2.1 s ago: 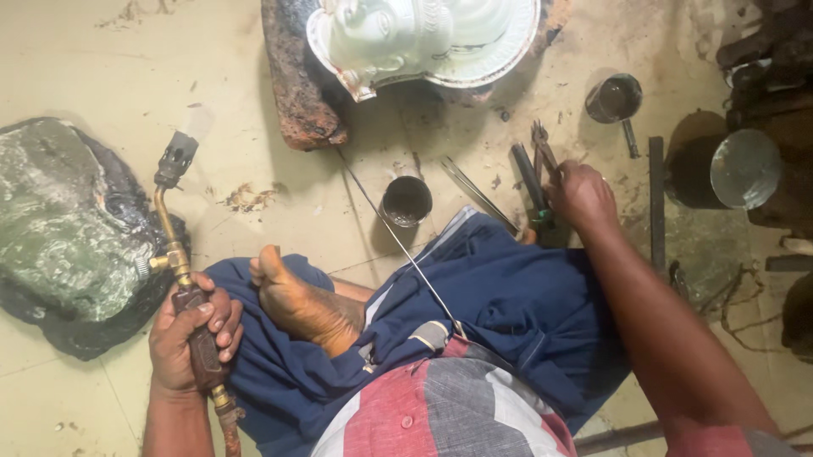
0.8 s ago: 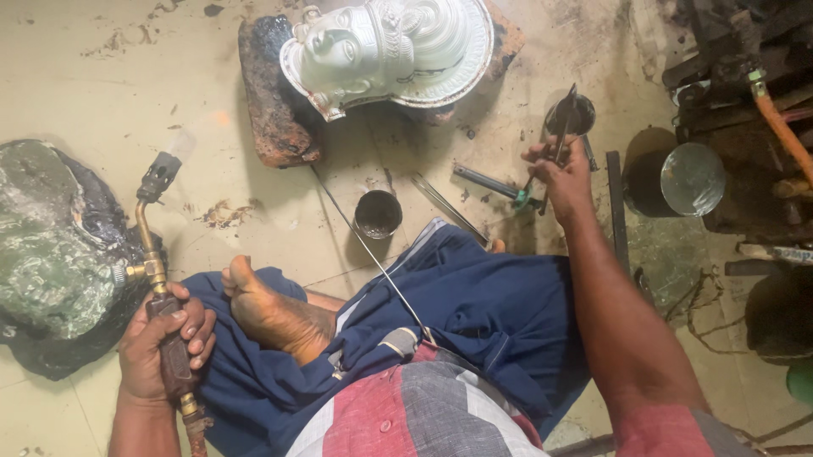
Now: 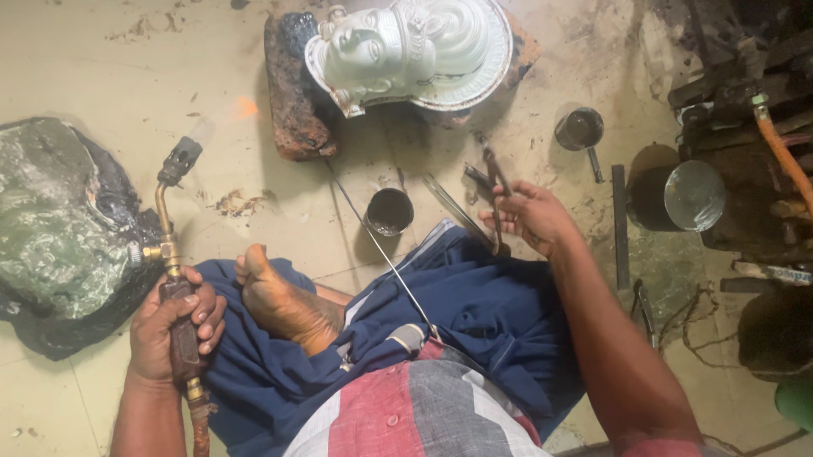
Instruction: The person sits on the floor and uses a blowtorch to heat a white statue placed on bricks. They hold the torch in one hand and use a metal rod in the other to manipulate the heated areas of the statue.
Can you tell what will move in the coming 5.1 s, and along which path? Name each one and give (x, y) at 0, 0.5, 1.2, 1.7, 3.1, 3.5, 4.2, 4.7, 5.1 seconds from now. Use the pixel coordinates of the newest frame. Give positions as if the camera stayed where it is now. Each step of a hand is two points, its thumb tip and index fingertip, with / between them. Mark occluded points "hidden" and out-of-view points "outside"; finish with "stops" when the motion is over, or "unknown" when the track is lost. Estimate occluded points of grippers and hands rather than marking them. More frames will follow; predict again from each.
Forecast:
brass blowtorch with brown handle: (171, 260) (171, 264) (170, 266) (174, 277) (175, 271) (181, 271) (180, 291) (183, 283) (186, 275)
white deity face statue: (409, 53) (409, 53) (409, 53) (406, 60) (395, 68) stops
dark metal pliers: (495, 187) (507, 155) (500, 152) (504, 163) (528, 133) (529, 134) (570, 193) (597, 195) (550, 168)
left hand: (190, 299)/(196, 279) (189, 304)/(197, 283) (187, 305)/(196, 284) (191, 319)/(201, 298) (191, 313)/(202, 291) (199, 316)/(209, 291) (205, 347)/(209, 319) unknown
right hand: (500, 199)/(496, 191) (511, 184)/(507, 165) (498, 169)/(502, 157) (491, 173)/(487, 168) (539, 155)/(530, 155) (535, 146)/(536, 145) (568, 209)/(564, 203) (587, 216)/(586, 212) (536, 187)/(533, 179)

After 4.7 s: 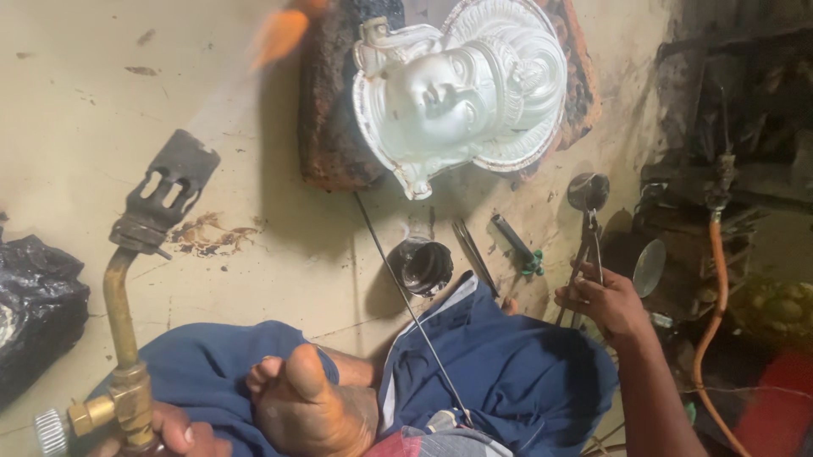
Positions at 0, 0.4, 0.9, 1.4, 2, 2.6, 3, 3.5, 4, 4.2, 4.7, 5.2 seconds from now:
brass blowtorch with brown handle: (107, 375) (120, 372) (89, 385) (93, 380) (107, 367) (113, 373) (115, 372) (117, 366) (113, 354) (118, 352) (114, 350) (109, 357)
white deity face statue: (457, 94) (457, 94) (457, 94) (457, 94) (454, 96) (496, 125) (507, 137) (509, 118) (503, 90) (509, 99) stops
dark metal pliers: (588, 260) (585, 249) (338, 247) (341, 244) (354, 225) (450, 253) (487, 271) (508, 253) (565, 215) (545, 230) (521, 246) (519, 242)
right hand: (578, 281)/(571, 271) (570, 268)/(558, 251) (321, 261)/(311, 267) (319, 230)/(310, 231) (334, 243)/(330, 205) (438, 290)/(422, 251) (489, 297)/(475, 294) (511, 281)/(499, 261) (568, 246)/(559, 226) (533, 245)/(524, 239) (504, 255)/(493, 235) (501, 248)/(491, 238)

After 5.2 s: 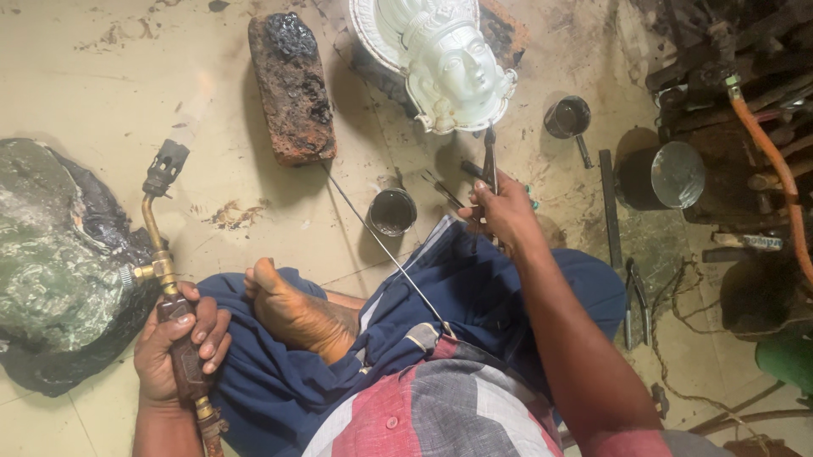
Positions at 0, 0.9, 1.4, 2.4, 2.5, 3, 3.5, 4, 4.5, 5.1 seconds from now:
brass blowtorch with brown handle: (166, 278) (163, 283) (166, 283) (161, 291) (160, 292) (166, 298) stops
white deity face statue: (434, 55) (405, 68) (417, 82) (411, 117) stops
dark metal pliers: (489, 173) (529, 128) (545, 133) (545, 198) stops
long steel tweezers: (445, 192) (445, 192) (445, 192) (445, 192) (443, 202) (432, 225) (398, 222) (400, 228) (392, 229) (402, 217)
left hand: (181, 318)/(193, 297) (181, 321)/(190, 301) (178, 321)/(189, 302) (178, 331)/(186, 321) (178, 333)/(186, 319) (186, 340)/(196, 316) (184, 342)/(195, 320) (180, 340)/(192, 321) (184, 340)/(196, 322) (181, 342)/(192, 328)
right hand: (476, 184)/(471, 180) (543, 157)/(531, 126) (549, 152)/(541, 154) (467, 217)/(469, 201) (455, 217)/(461, 206) (455, 231)/(449, 226) (439, 220)/(437, 222) (426, 225)/(433, 229) (423, 221)/(426, 225) (442, 220)/(440, 219)

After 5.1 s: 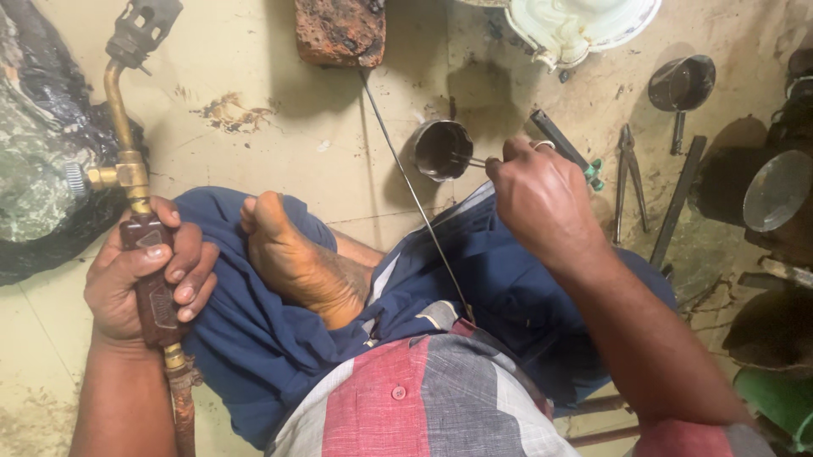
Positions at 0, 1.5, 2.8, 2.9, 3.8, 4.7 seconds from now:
long steel tweezers: (475, 161) (458, 159) (476, 171) (481, 171) (456, 166) (564, 53)
right hand: (503, 174)/(499, 171) (489, 173)/(487, 170) (507, 189)/(508, 178) (512, 189)/(510, 173) (480, 179)/(479, 169) (620, 78)/(607, 75)

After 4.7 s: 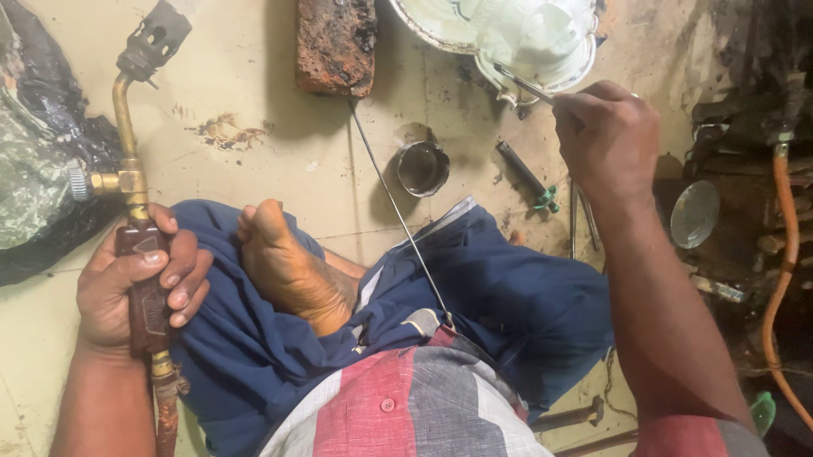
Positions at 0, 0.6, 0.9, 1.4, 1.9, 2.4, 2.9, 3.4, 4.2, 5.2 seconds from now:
long steel tweezers: (526, 85) (509, 76) (508, 76) (466, 118) (465, 110) (478, 122) (457, 109) (448, 111) (431, 107) (423, 98)
right hand: (568, 108)/(558, 105) (546, 93)/(538, 94) (540, 94)/(535, 98) (487, 144)/(487, 134) (481, 132)/(480, 121) (488, 150)/(493, 135) (477, 134)/(478, 124) (471, 137)/(475, 121) (448, 126)/(450, 116) (441, 115)/(443, 101)

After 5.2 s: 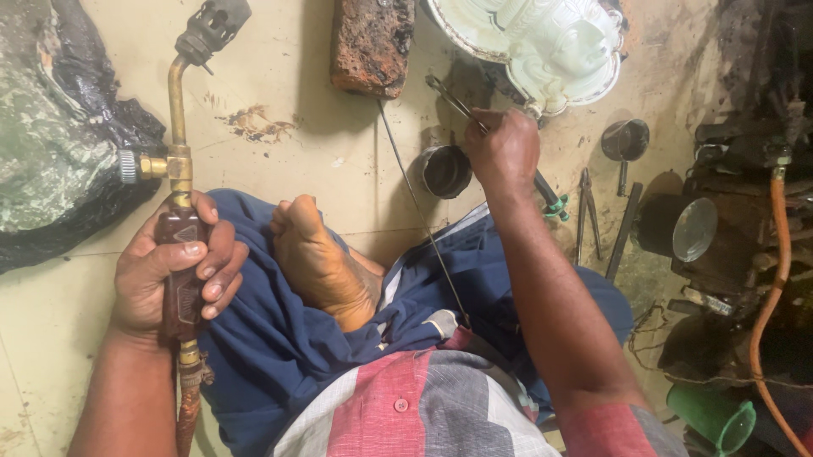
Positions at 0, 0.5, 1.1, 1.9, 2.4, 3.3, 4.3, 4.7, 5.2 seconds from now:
long steel tweezers: (457, 104) (453, 103) (452, 100) (568, 133) (561, 126) (559, 122) (572, 132) (561, 132) (562, 121)
right hand: (473, 122)/(476, 109) (464, 119)/(469, 112) (475, 120)/(471, 112) (583, 164)/(580, 152) (578, 153)/(575, 142) (577, 150)/(577, 142) (581, 152)/(587, 134) (571, 158)/(573, 145) (575, 151)/(583, 135)

